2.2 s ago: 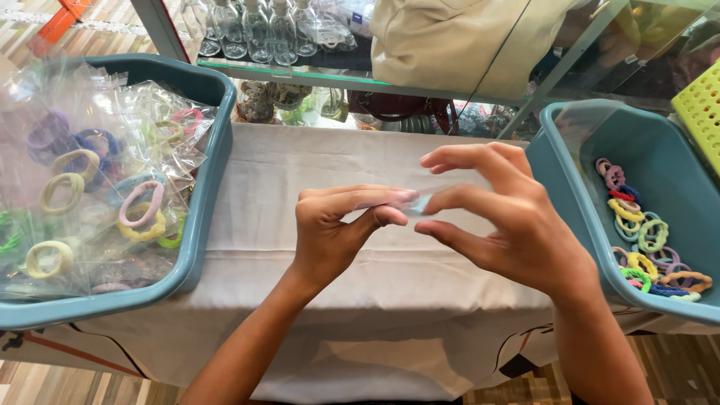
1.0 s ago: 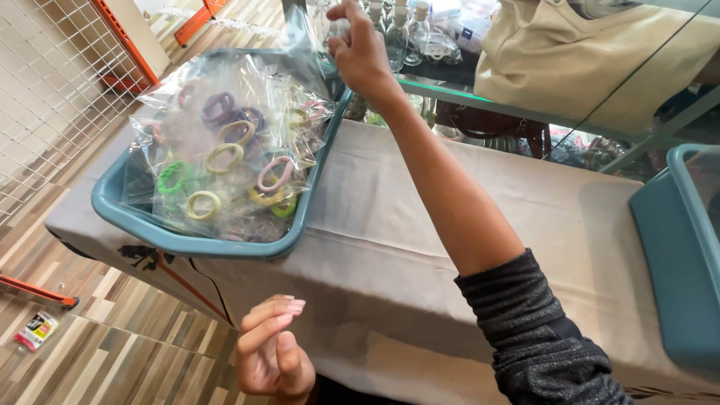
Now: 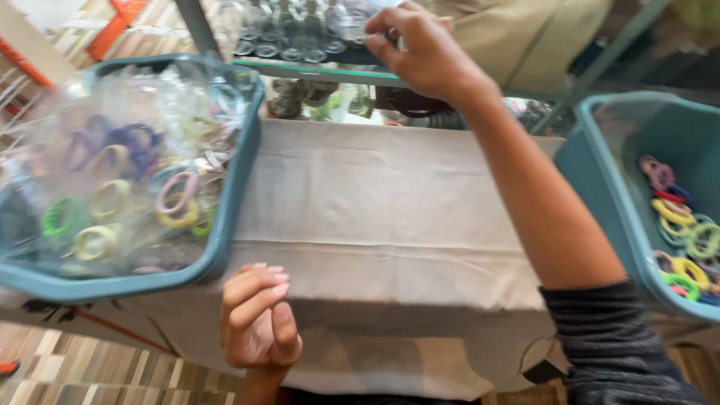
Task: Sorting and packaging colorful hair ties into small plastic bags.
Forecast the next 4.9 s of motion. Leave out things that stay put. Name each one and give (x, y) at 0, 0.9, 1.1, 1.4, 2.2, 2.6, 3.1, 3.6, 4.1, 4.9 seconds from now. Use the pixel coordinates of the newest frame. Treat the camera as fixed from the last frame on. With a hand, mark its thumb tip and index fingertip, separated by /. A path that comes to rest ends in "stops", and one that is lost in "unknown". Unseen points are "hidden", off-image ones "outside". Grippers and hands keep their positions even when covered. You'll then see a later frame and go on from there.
yellow braided hair tie: (690, 272) (690, 272) (684, 271) (688, 267) outside outside (587, 178) (449, 214) (452, 241) (531, 295)
small clear plastic bag: hidden hidden hidden hidden (636, 176) outside (531, 57) (426, 158) (420, 230) (456, 245)
left hand: (283, 300)/(277, 285) (670, 169)/(674, 159) (621, 183)/(633, 165) (617, 238)/(614, 194) (658, 171)/(666, 160) outside (506, 96)/(500, 114) (429, 236)/(411, 213) (425, 229)/(430, 217) (454, 244)/(438, 245)
right hand: (371, 42)/(373, 30) (684, 263)/(668, 241) (676, 273)/(662, 259) (674, 265)/(668, 255) outside/(719, 229) outside/(710, 182) (595, 132)/(538, 166) (433, 198)/(421, 203) (443, 263)/(426, 245) (519, 301)/(556, 278)

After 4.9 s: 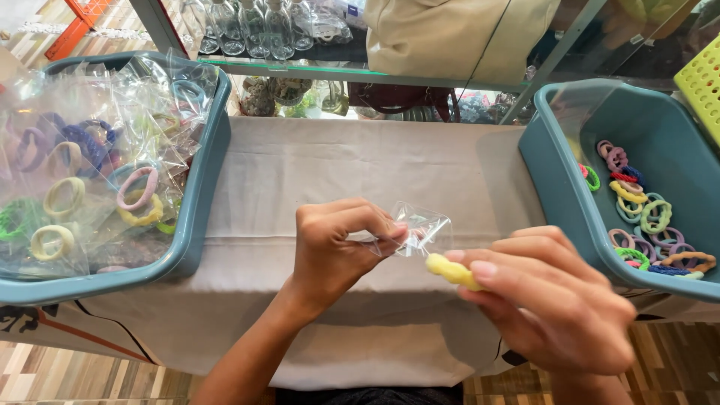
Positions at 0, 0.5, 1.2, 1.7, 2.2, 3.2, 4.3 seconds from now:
yellow braided hair tie: (452, 271) (394, 252) (393, 255) (381, 248) (392, 239) (364, 235) (345, 182)
small clear plastic bag: (407, 232) (396, 230) (396, 232) (390, 230) (371, 244) (358, 235) (351, 179)
left hand: (406, 230)/(390, 232) (398, 239)/(381, 235) (396, 237)/(380, 236) (388, 237)/(376, 233) (396, 254)/(396, 229) (382, 258)/(378, 205) (293, 237)/(282, 194)
right hand: (456, 280)/(483, 255) (410, 254)/(422, 241) (414, 258)/(419, 245) (400, 257)/(400, 244) (411, 240)/(387, 225) (392, 247)/(382, 219) (389, 175)/(395, 167)

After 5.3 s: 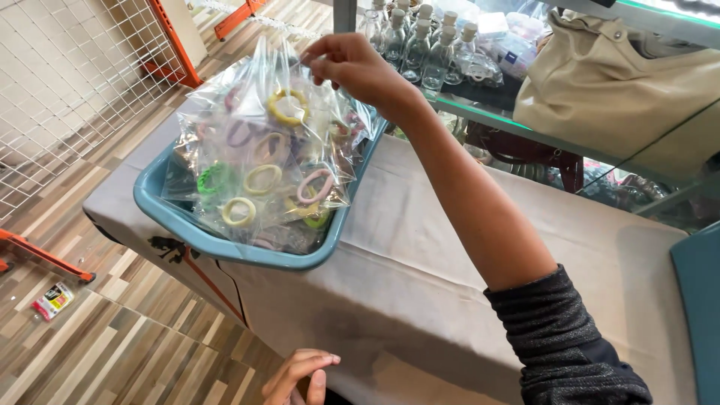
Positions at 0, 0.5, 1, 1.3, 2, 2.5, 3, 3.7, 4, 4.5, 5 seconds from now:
yellow braided hair tie: (288, 107) (335, 121) (332, 117) stops
small clear plastic bag: (281, 90) (326, 98) stops
left hand: (318, 364)/(325, 356) (322, 352)/(330, 344) (363, 321)/(370, 311) (488, 229)/(496, 208) outside outside (688, 303)/(695, 270) (713, 289)/outside outside outside outside
right hand: (311, 66)/(302, 58) (329, 56)/(323, 46) (461, 71)/(466, 50) outside outside outside/(705, 283) outside outside outside outside outside

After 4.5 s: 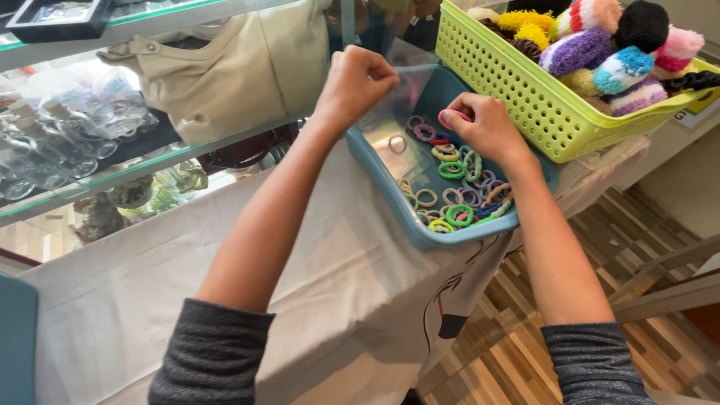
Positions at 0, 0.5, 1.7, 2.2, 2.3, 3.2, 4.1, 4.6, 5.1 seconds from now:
bright pink hair tie: (452, 117) (439, 117) (305, 201) (240, 263) (224, 278) (236, 274) (213, 302) (193, 310) (175, 303)
small clear plastic bag: (403, 96) (375, 104) (168, 200) (152, 242) (156, 241) (204, 273) (211, 300) (207, 302) (193, 296)
left hand: (394, 81)/(392, 76) (368, 85)/(369, 82) (194, 198)/(182, 211) (167, 225)/(161, 249) (165, 227)/(164, 249) (184, 266)/(187, 259) (241, 287)/(223, 274) (230, 291)/(209, 280) (227, 286)/(206, 275)
right hand: (445, 116)/(452, 117) (422, 134)/(422, 111) (319, 197)/(298, 181) (238, 267)/(215, 228) (249, 271)/(236, 242) (265, 245)/(236, 247) (260, 282)/(226, 279) (243, 293)/(225, 287) (223, 310)/(209, 274)

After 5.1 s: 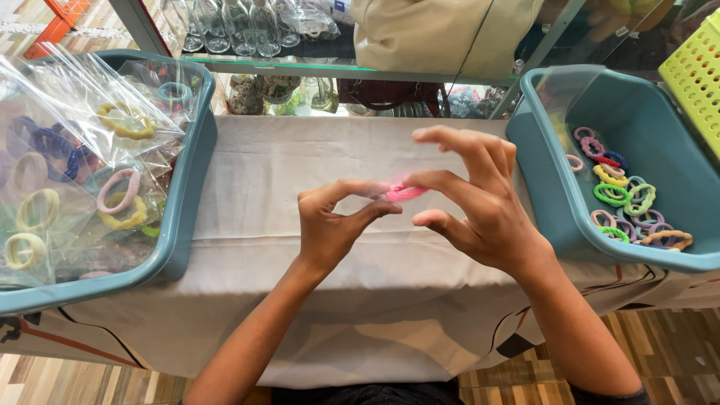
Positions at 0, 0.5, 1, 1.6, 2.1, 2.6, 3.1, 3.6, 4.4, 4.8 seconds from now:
bright pink hair tie: (403, 192) (389, 212) (328, 154) (55, 141) (20, 141) stops
small clear plastic bag: (394, 196) (389, 205) (335, 138) (59, 124) (28, 127) stops
left hand: (393, 205)/(382, 186) (378, 192)/(380, 181) (328, 226)/(285, 182) (288, 372)/(268, 364) (293, 363)/(274, 356) (267, 315)/(254, 300) (491, 155)/(500, 139) (561, 161)/(571, 156) (551, 183)/(565, 173) (554, 179)/(567, 176)
right hand: (407, 220)/(413, 184) (401, 204)/(405, 183) (373, 106)/(377, 98) (45, 50)/(69, 52) (45, 71)/(84, 53) outside (673, 127)/(670, 127) (599, 212)/(588, 189) (609, 226)/(603, 212) (601, 206)/(603, 199)

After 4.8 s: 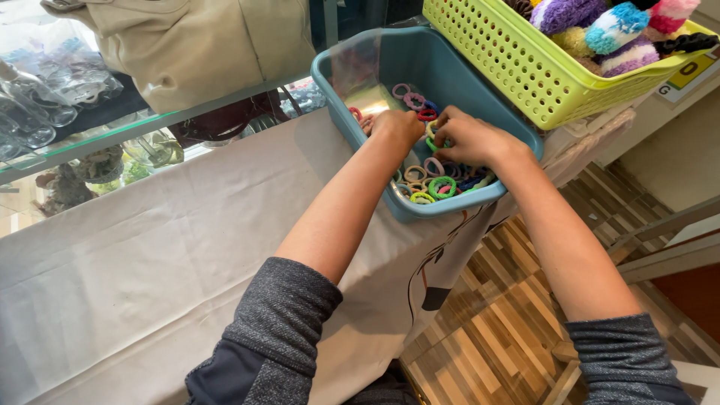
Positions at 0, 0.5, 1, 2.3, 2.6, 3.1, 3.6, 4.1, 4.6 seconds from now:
bright green hair tie: (434, 143) (456, 111) (456, 88) (234, 148) (155, 186) (204, 237) (215, 222) (216, 241) (153, 362)
small clear plastic bag: hidden (406, 133) (410, 70) (194, 158) (146, 208) (192, 249) (237, 247) (180, 270) (200, 275)
left hand: (400, 144)/(410, 136) (413, 104)/(416, 94) (401, 55)/(400, 48) (202, 178)/(193, 155) (144, 225)/(130, 216) (177, 300)/(170, 307) (141, 355)/outside (178, 292)/(159, 300) (206, 304)/(185, 303)
right hand: (440, 156)/(440, 148) (440, 116)/(457, 113) (435, 90)/(456, 86) (240, 164)/(246, 150) (196, 232)/(173, 182) (231, 185)/(235, 221) (231, 229)/(230, 220) (257, 238)/(255, 232) (239, 330)/(203, 332)

